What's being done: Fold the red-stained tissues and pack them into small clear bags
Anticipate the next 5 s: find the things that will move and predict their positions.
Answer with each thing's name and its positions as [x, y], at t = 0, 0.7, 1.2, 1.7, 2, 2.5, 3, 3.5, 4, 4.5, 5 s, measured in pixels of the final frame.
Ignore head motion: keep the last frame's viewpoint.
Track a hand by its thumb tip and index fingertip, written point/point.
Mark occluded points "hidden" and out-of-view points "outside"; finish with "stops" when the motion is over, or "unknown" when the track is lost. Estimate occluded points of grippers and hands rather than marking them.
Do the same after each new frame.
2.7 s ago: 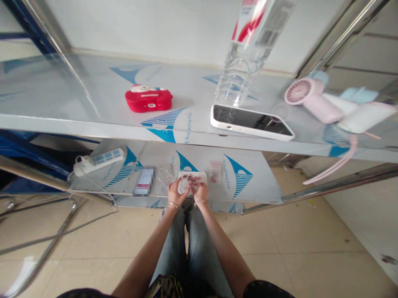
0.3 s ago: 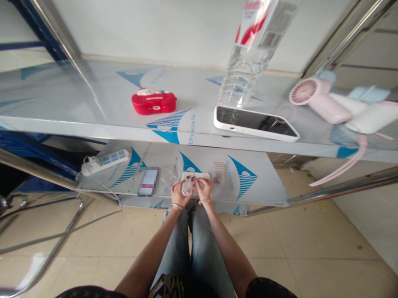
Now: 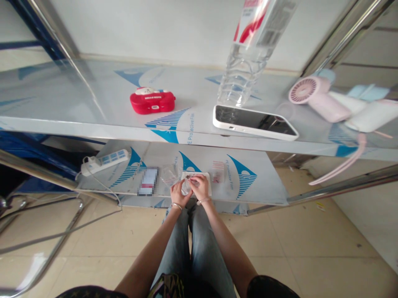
small clear plastic bag: [186, 188] [187, 188] [186, 188] [187, 187] [187, 187] [187, 187] [188, 187] [188, 189] [186, 190] [189, 191] [199, 197]
left hand: [191, 189]/[186, 180] [191, 189]/[186, 181] [192, 189]/[186, 180] [191, 189]/[185, 180] [190, 189]/[185, 180] [191, 189]/[185, 180] [192, 189]/[187, 180] [192, 190]/[188, 181] [188, 190]/[186, 183] [186, 185]/[184, 188] [196, 191]/[192, 190]
right hand: [190, 179]/[191, 179] [195, 187]/[196, 185] [192, 184]/[193, 183] [197, 182]/[201, 181] [196, 181]/[200, 180] [197, 183]/[199, 180] [197, 179]/[200, 179] [190, 183]/[190, 182] [188, 191]/[186, 191] [193, 187]/[192, 185] [206, 194]/[205, 192]

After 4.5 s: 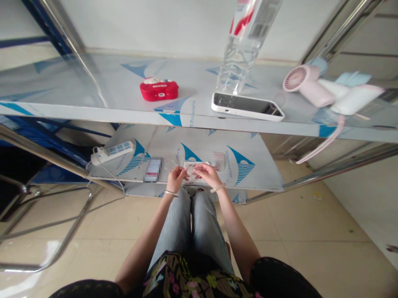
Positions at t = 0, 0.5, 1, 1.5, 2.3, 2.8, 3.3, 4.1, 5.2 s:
small clear plastic bag: [191, 175] [201, 179] [204, 182] [204, 182] [204, 183] [207, 188] [218, 173] [219, 159] [218, 164]
left hand: [188, 169]/[186, 172] [197, 171]/[193, 172] [197, 171]/[194, 172] [199, 173]/[199, 175] [204, 176]/[206, 176] [208, 182]/[209, 183] unknown
right hand: [195, 170]/[194, 169] [206, 175]/[205, 174] [210, 173]/[208, 172] [208, 174]/[206, 173] [204, 177]/[203, 179] [208, 183]/[214, 192] [219, 176]/[222, 180] [214, 166]/[217, 159] [198, 182]/[196, 181]

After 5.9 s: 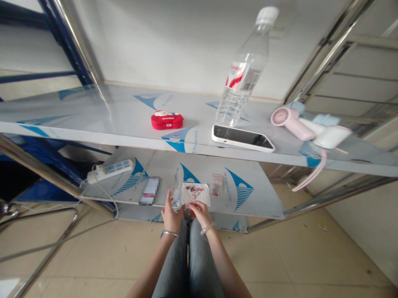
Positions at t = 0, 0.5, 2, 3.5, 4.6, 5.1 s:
small clear plastic bag: [177, 199] [189, 215] [192, 212] [192, 209] [187, 200] [190, 197]
left hand: [184, 205]/[175, 194] [195, 207]/[189, 216] [194, 208]/[189, 218] [193, 216]/[196, 199] [185, 199]/[181, 192] [195, 196]/[190, 188]
right hand: [188, 204]/[188, 206] [190, 206]/[190, 209] [194, 206]/[196, 214] [192, 210]/[193, 204] [196, 199]/[195, 199] [198, 187]/[197, 189]

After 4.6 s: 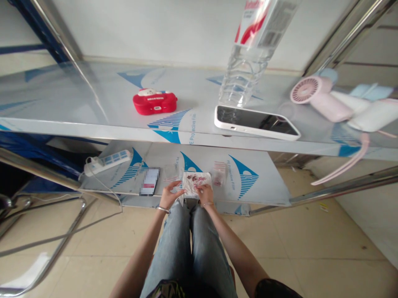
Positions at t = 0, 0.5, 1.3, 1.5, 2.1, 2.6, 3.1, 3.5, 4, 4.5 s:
left hand: [186, 190]/[182, 183] [196, 187]/[191, 178] [192, 187]/[187, 178] [193, 188]/[188, 178] [190, 184]/[187, 178] [191, 186]/[188, 179] [192, 188]/[188, 180] stops
right hand: [198, 188]/[197, 188] [200, 178]/[199, 179] [201, 181]/[202, 182] [197, 178]/[197, 179] [196, 187]/[197, 186] [199, 187]/[198, 187] [193, 179]/[192, 180] [196, 187]/[197, 186] [194, 178]/[194, 178] [196, 187]/[197, 186]

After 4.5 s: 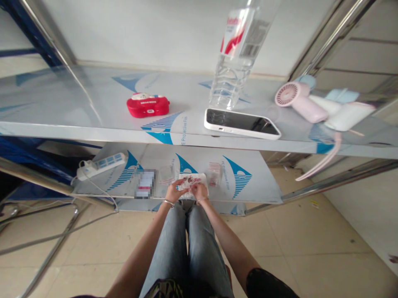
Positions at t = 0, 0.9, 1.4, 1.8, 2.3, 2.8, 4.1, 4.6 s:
small clear plastic bag: [185, 190] [185, 189] [182, 189] [185, 187] [185, 190] [186, 194] [187, 202] [189, 205]
left hand: [189, 189]/[185, 181] [185, 187]/[181, 182] [184, 190]/[180, 182] [189, 187]/[185, 178] [191, 193]/[188, 180] [190, 201]/[186, 193] [181, 194]/[179, 195] [191, 199]/[189, 200]
right hand: [191, 188]/[192, 187] [188, 180]/[186, 179] [185, 179]/[184, 181] [187, 179]/[186, 179] [185, 194]/[186, 193] [194, 195]/[192, 195] [198, 196]/[196, 196] [194, 198]/[191, 197]

